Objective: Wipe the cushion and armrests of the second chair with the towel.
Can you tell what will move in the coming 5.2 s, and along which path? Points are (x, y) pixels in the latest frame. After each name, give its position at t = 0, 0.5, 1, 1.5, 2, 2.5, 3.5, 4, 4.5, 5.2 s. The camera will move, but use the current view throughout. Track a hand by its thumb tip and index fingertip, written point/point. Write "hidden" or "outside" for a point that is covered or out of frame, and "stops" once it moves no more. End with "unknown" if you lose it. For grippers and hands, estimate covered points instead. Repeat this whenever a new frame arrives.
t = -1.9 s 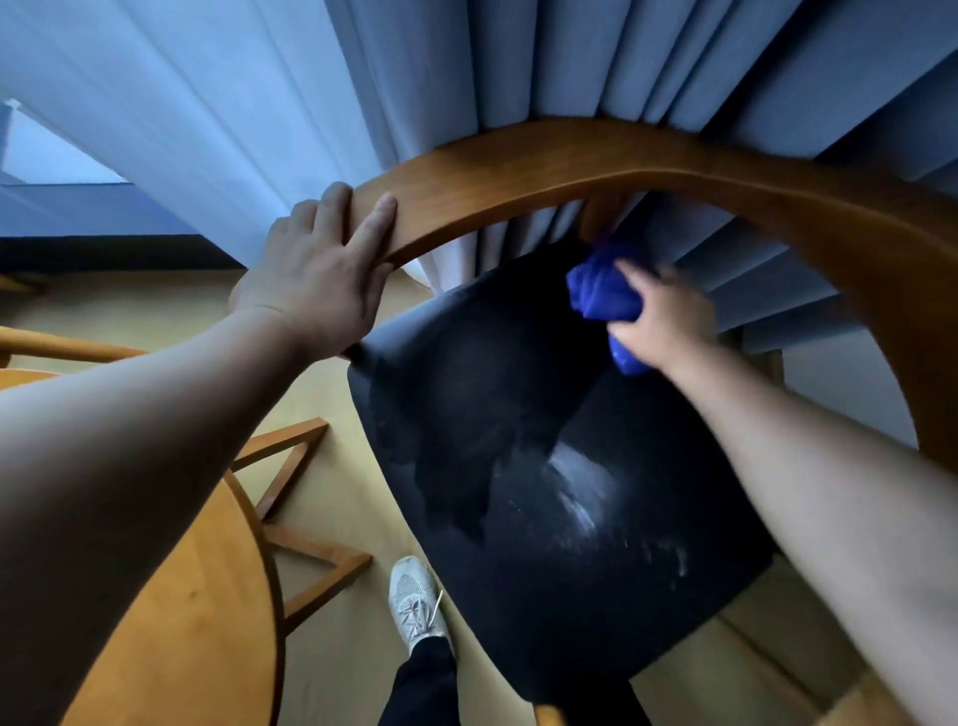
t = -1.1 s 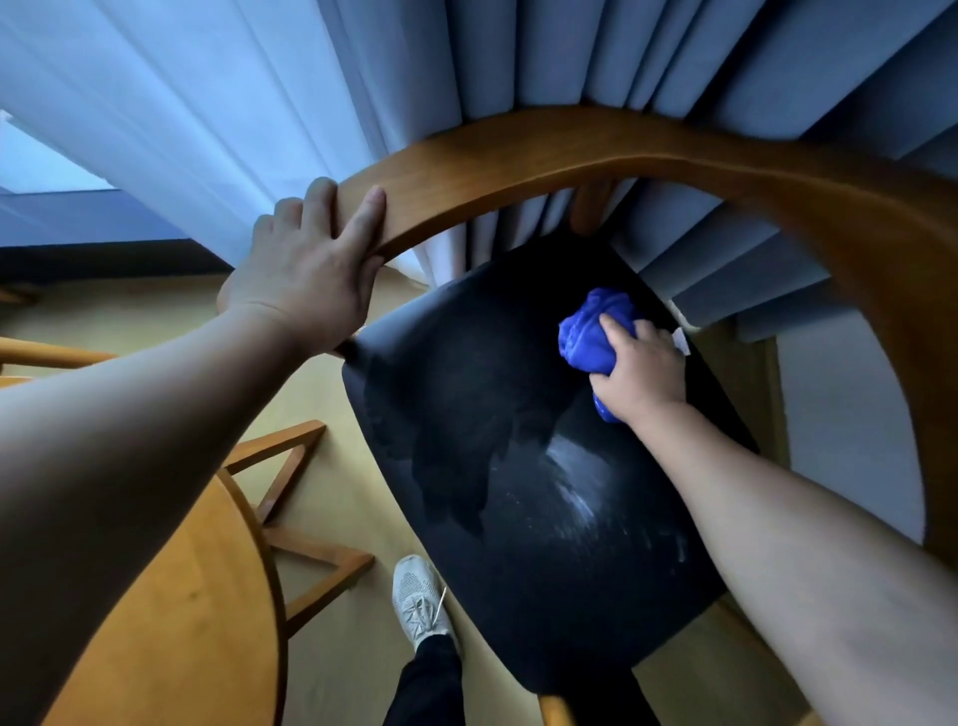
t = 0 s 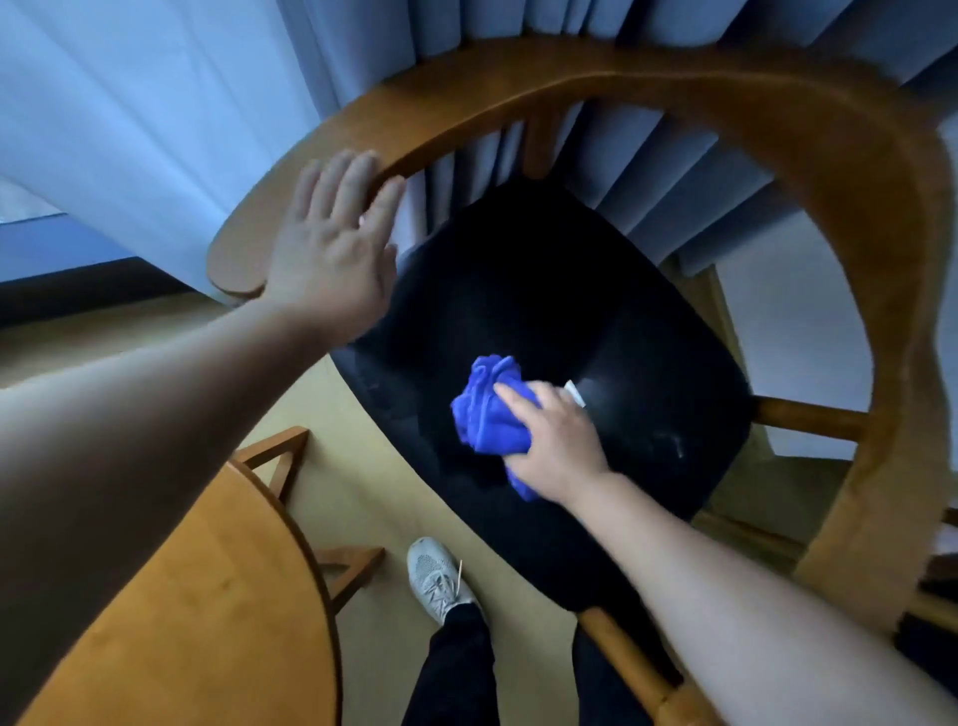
blue towel: (498, 415) (653, 288) (604, 352) (497, 521) (667, 355) (676, 339) (629, 434) (707, 383) (618, 493) (540, 423)
left hand: (384, 236)/(381, 179) (454, 399)/(461, 376) (427, 464)/(444, 430) (409, 470)/(432, 432) (453, 466)/(475, 431) (468, 466)/(509, 424) (456, 456)/(515, 424) (455, 460)/(508, 425) (455, 462)/(507, 426) (363, 475)/(408, 445)
right hand: (507, 459)/(496, 399) (651, 310)/(666, 257) (599, 385)/(614, 331) (506, 571)/(501, 504) (663, 386)/(681, 326) (676, 363)/(699, 305) (623, 467)/(655, 410) (700, 409)/(732, 359) (584, 525)/(632, 482) (540, 458)/(558, 393)

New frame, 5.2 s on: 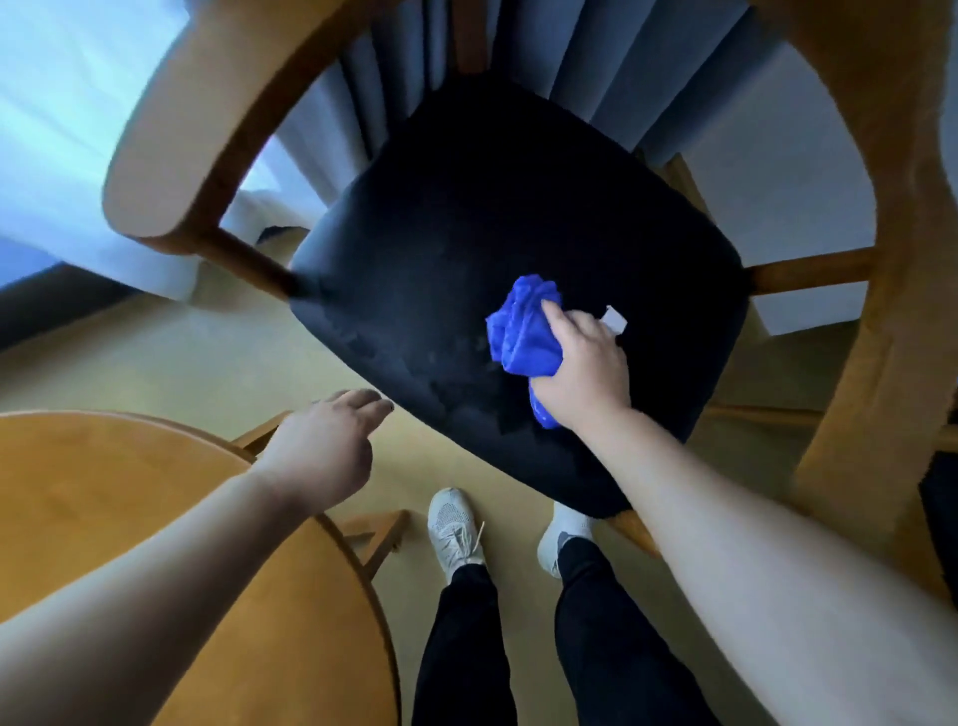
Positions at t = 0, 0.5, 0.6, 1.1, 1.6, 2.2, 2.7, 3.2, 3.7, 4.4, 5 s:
blue towel: (530, 337) (444, 341) (453, 363) (571, 485) (296, 280) (164, 153) (253, 45) outside outside outside outside
left hand: (355, 428)/(396, 388) (361, 470)/(386, 424) (369, 473)/(392, 426) (388, 507)/(399, 453) (209, 499)/(216, 423) (150, 368)/(155, 295) (261, 288)/(260, 229) (367, 261)/(354, 206) (437, 207)/(430, 154) (501, 145)/(505, 90) (546, 162)/(563, 113)
right hand: (537, 372)/(542, 301) (472, 375)/(425, 328) (486, 394)/(434, 351) (608, 489)/(562, 492) (391, 309)/(285, 254) (237, 192)/(115, 105) (320, 76)/outside (417, 12)/outside outside outside outside

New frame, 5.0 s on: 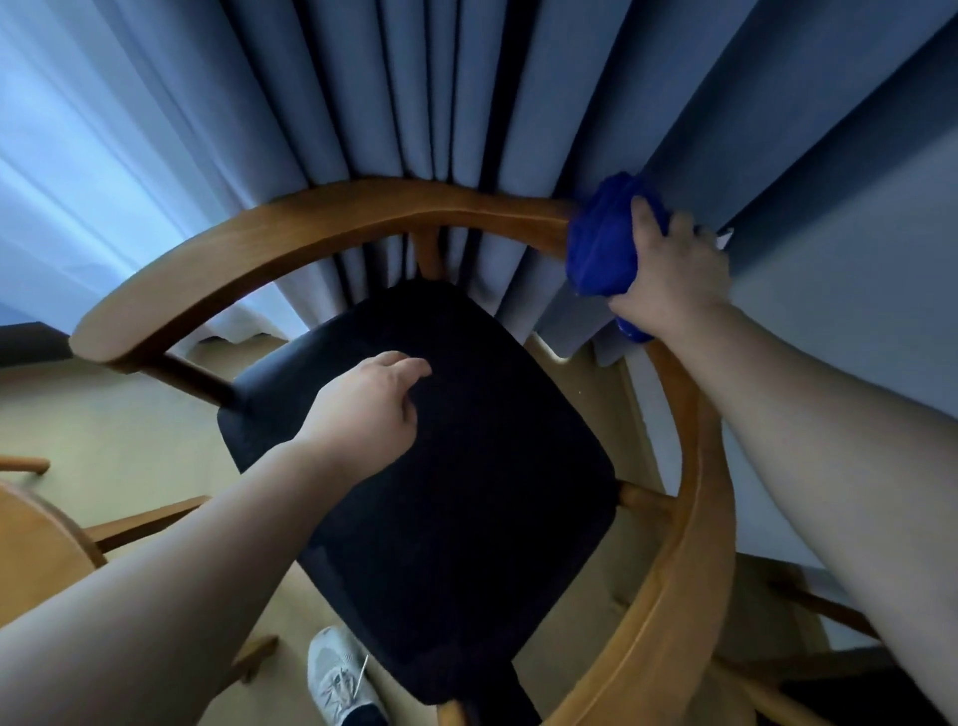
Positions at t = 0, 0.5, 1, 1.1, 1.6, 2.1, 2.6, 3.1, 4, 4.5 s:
blue towel: (614, 244) (654, 280) (692, 409) (693, 415) (689, 508) (646, 653) outside outside (538, 334) (575, 286)
left hand: (400, 392)/(430, 358) (418, 409)/(452, 379) (406, 481)/(449, 453) (406, 494)/(448, 465) (400, 616)/(447, 569) outside/(375, 695) outside outside (341, 398)/(379, 354) (376, 394)/(410, 361)
right hand: (611, 304)/(642, 199) (631, 333)/(701, 241) (657, 449)/(735, 399) (658, 455)/(738, 404) (638, 534)/(739, 492) (582, 663)/(711, 644) outside outside (580, 358)/(529, 301) (593, 338)/(566, 295)

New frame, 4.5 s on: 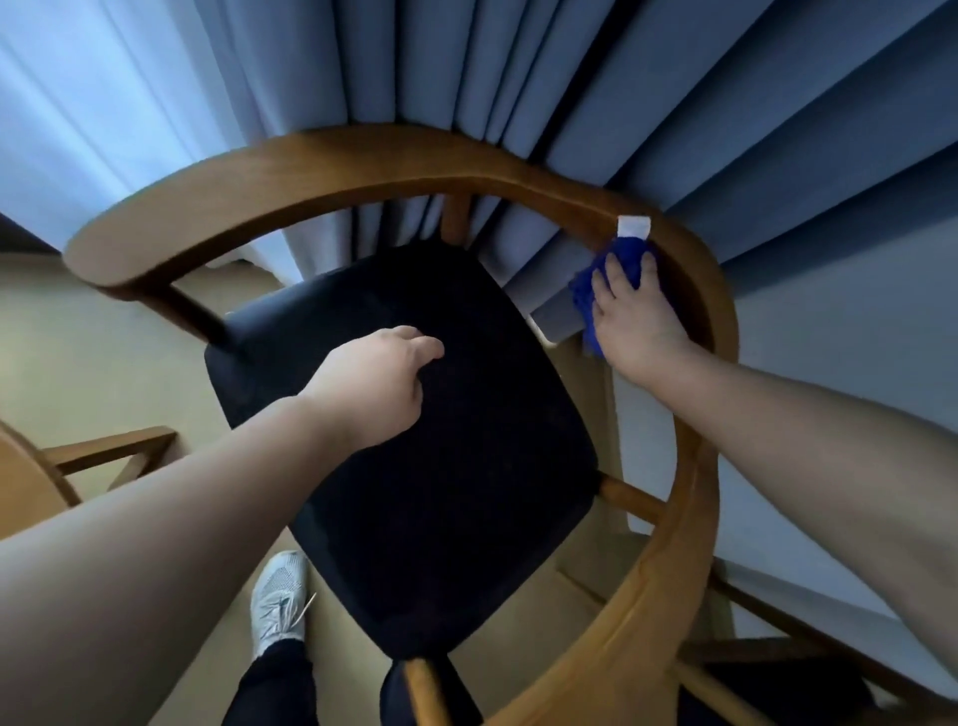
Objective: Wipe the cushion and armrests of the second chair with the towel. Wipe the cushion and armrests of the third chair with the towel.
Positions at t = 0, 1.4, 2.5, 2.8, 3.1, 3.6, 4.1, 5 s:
blue towel: (611, 284) (658, 319) hidden hidden hidden outside outside outside
left hand: (406, 368)/(443, 338) (429, 426)/(465, 390) unknown
right hand: (618, 339)/(599, 291) (660, 377)/(643, 319) unknown

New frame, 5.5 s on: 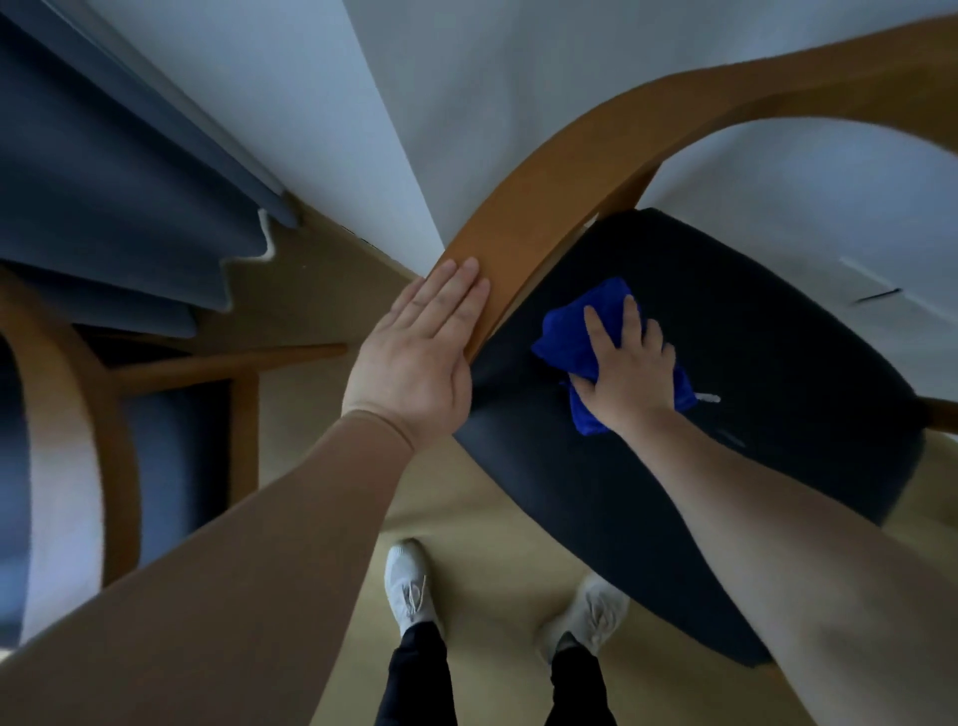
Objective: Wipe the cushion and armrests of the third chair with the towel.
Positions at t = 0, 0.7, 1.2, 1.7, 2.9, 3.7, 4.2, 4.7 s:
blue towel: (606, 355) (607, 278) (518, 446) (624, 282) (527, 467) (692, 357) (720, 266) (665, 402)
left hand: (456, 339)/(477, 277) (461, 337)/(483, 274) (461, 340)/(480, 276) (455, 340)/(480, 276) (460, 338)/(480, 277) (500, 389)/(518, 354) (493, 384)/(520, 356) (504, 396)/(517, 375)
right hand: (571, 367)/(593, 305) (573, 282)/(604, 229) (508, 513)/(501, 440) (610, 300)/(637, 233) (531, 534)/(503, 474) (676, 374)/(665, 319) (708, 266)/(720, 216) (631, 416)/(662, 361)

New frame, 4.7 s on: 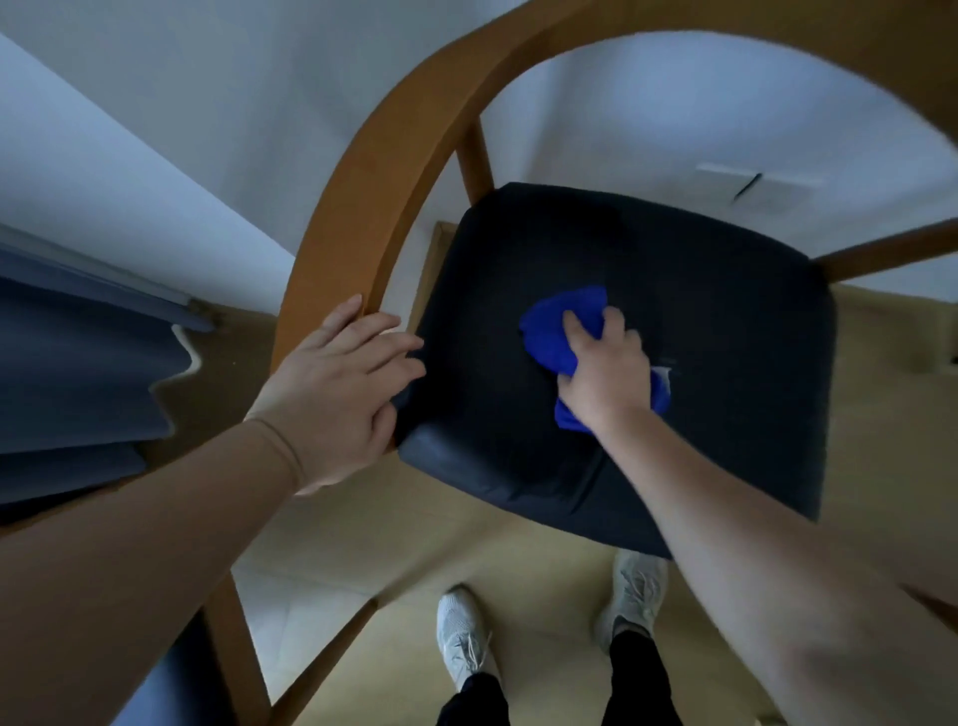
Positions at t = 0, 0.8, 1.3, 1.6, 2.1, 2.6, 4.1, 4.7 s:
blue towel: (587, 352) (595, 497) (804, 488) (799, 484) (601, 401) (568, 382) (603, 293) (592, 240)
left hand: (395, 396)/(413, 374) (489, 450)/(502, 424) (500, 410)/(518, 405) (493, 357)/(528, 352) (457, 259)/(473, 267) (462, 252)/(460, 268) (464, 240)/(455, 262) (458, 242)/(447, 265)
right hand: (561, 377)/(568, 315) (591, 546)/(573, 479) (787, 486)/(846, 466) (799, 482)/(859, 471) (572, 408)/(618, 361) (553, 432)/(548, 369) (579, 302)/(612, 257) (587, 261)/(583, 205)

